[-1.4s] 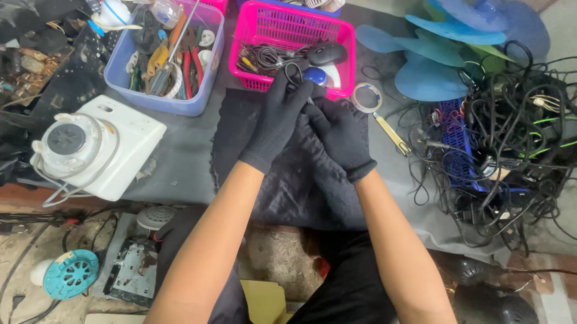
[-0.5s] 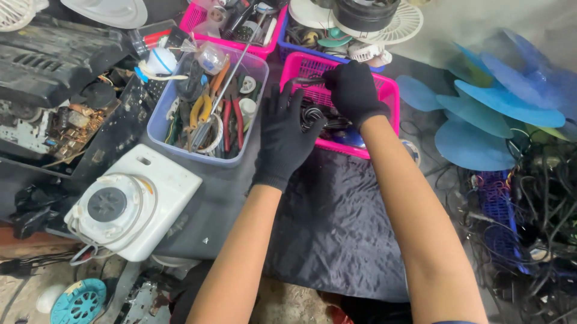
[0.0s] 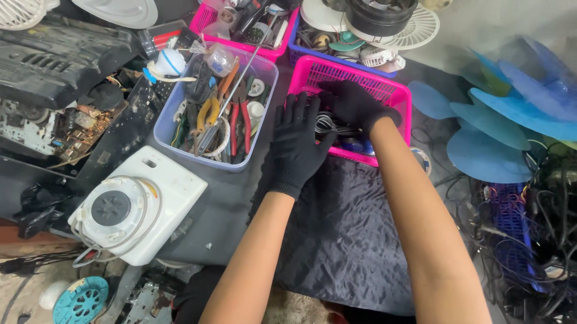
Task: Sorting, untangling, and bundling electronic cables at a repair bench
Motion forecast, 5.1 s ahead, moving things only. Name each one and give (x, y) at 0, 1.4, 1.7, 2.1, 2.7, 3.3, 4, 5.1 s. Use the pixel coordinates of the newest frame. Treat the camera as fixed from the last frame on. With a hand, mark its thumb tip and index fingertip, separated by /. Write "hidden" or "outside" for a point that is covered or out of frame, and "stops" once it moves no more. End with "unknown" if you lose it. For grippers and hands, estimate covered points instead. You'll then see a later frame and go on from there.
left hand: (334, 136)/(318, 99) (385, 191)/(394, 164) (455, 243)/(470, 218) (510, 281)/(509, 251) (542, 282)/(532, 253) (488, 226)/(486, 226) (500, 216)/(504, 215) (565, 265)/(566, 246)
right hand: (318, 93)/(318, 91) (409, 197)/(412, 173) (474, 230)/(476, 213) (571, 244)/outside outside (495, 253)/(516, 230) (549, 267)/(557, 254) outside

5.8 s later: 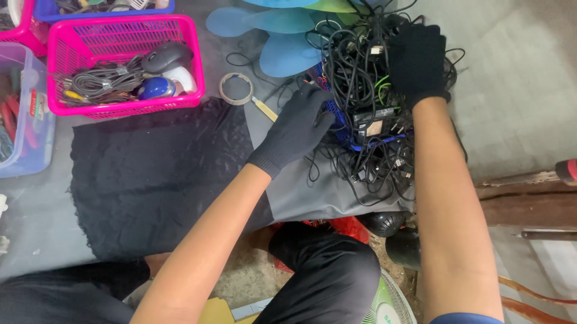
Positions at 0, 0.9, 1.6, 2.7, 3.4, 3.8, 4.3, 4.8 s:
thin cream cable: hidden (353, 64) (366, 74) (325, 75) (197, 96) (120, 132) (131, 126) (125, 122)
left hand: (331, 113)/(333, 98) (333, 57)/(353, 61) (330, 60)/(343, 67) (313, 54)/(317, 45) (133, 87)/(137, 94) (76, 136)/(81, 121) (133, 126)/(132, 122) (124, 119)/(124, 116)
right hand: (396, 45)/(397, 32) (338, 62)/(334, 52) (338, 88)/(328, 84) (335, 88)/(334, 68) (210, 101)/(206, 81) (105, 125)/(117, 141) (107, 129)/(115, 128) (92, 136)/(101, 128)

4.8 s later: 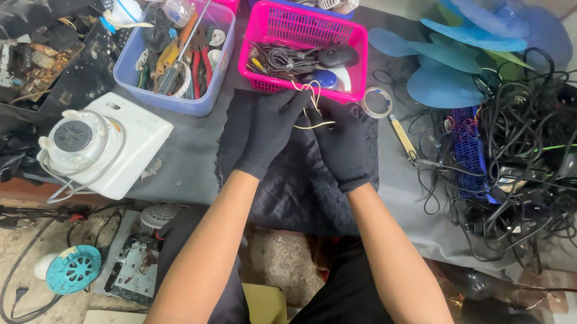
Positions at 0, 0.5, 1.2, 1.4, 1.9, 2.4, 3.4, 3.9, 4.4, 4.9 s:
thin cream cable: (312, 101) (322, 100) (300, 94) (296, 90) (314, 99) (323, 101) (324, 105) (336, 107) stops
left hand: (310, 98)/(310, 96) (323, 107)/(319, 101) (308, 99)/(310, 103) (299, 92)/(301, 86) (324, 93)/(324, 100) (328, 105)/(327, 96) (321, 114)/(314, 130) (332, 106)/(330, 120) (335, 115)/(322, 124) (327, 120)/(321, 129)
right hand: (304, 105)/(309, 100) (324, 113)/(328, 112) (302, 110)/(297, 122) (299, 116)/(303, 112) (312, 112)/(314, 121) (318, 107)/(319, 110) (321, 109)/(311, 102) (339, 101)/(333, 98) (356, 99)/(354, 91) (388, 108)/(389, 103)

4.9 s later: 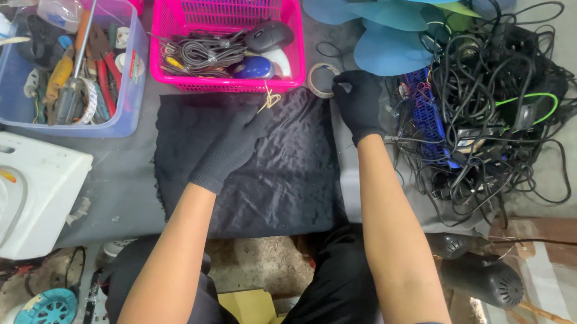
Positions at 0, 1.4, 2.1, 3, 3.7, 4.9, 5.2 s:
thin cream cable: (270, 99) (258, 82) (246, 74) (264, 89) (279, 96) (278, 93) (287, 96)
roll of clear tape: (324, 80) (306, 87) (278, 110) (265, 113) (275, 116) hidden hidden
left hand: (267, 116)/(262, 127) (259, 107)/(255, 113) (240, 84)/(243, 79) (256, 100)/(256, 85) (271, 107)/(271, 87) (276, 117)/(278, 75) (276, 111)/(280, 76)
right hand: (337, 86)/(336, 80) (329, 85)/(324, 89) (286, 108)/(288, 109) (262, 102)/(264, 117) (265, 104)/(266, 115) (262, 102)/(262, 114) (270, 105)/(265, 114)

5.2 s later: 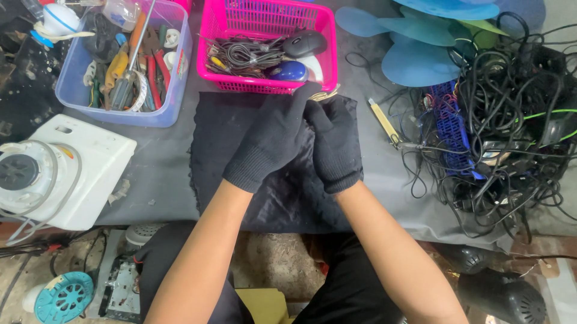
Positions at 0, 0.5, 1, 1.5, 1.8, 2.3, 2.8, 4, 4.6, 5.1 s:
thin cream cable: (325, 95) (340, 100) (337, 99) (335, 101) (321, 95) (319, 93) (309, 91) (328, 120) (321, 118) (308, 109)
roll of clear tape: hidden (306, 98) (306, 97) (308, 102) (312, 110) (308, 112) (304, 114) (323, 93) (313, 86) (313, 83)
left hand: (312, 110)/(320, 77) (322, 119)/(327, 90) (329, 121)/(321, 100) (325, 116)/(323, 94) (307, 103)/(307, 95) (306, 102)/(308, 93) (288, 93)/(294, 93) (310, 117)/(320, 113) (297, 121)/(305, 114) (296, 114)/(302, 113)
right hand: (309, 103)/(303, 111) (322, 105)/(314, 107) (327, 101)/(322, 104) (319, 100)/(315, 105) (313, 109)/(315, 115) (307, 101)/(305, 109) (312, 100)/(304, 98) (318, 85)/(317, 64) (315, 88)/(317, 61) (313, 94)/(320, 60)

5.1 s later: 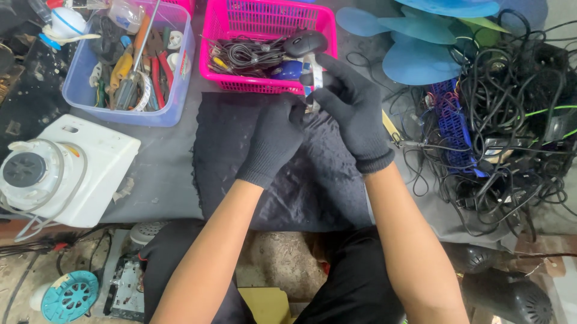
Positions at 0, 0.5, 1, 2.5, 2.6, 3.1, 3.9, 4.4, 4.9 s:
thin cream cable: (309, 108) (309, 99) (308, 90) (319, 107) (321, 104) (321, 110) (325, 119) stops
roll of clear tape: (313, 81) (309, 100) (311, 120) (315, 120) (316, 115) (317, 106) (328, 88) (322, 94) (332, 98)
left hand: (297, 113)/(303, 112) (294, 102)/(295, 97) (295, 103)/(293, 83) (301, 102)/(311, 102) (305, 100)/(313, 97) (303, 105)/(312, 105) (311, 113)/(316, 115) (313, 110)/(311, 113) (316, 118)/(313, 112)
right hand: (314, 93)/(320, 59) (303, 118)/(312, 80) (309, 118)/(311, 105) (302, 111)/(305, 114) (301, 111)/(306, 112) (305, 115)/(314, 102) (329, 89)/(327, 82) (327, 92)/(325, 88) (312, 118)/(325, 111)

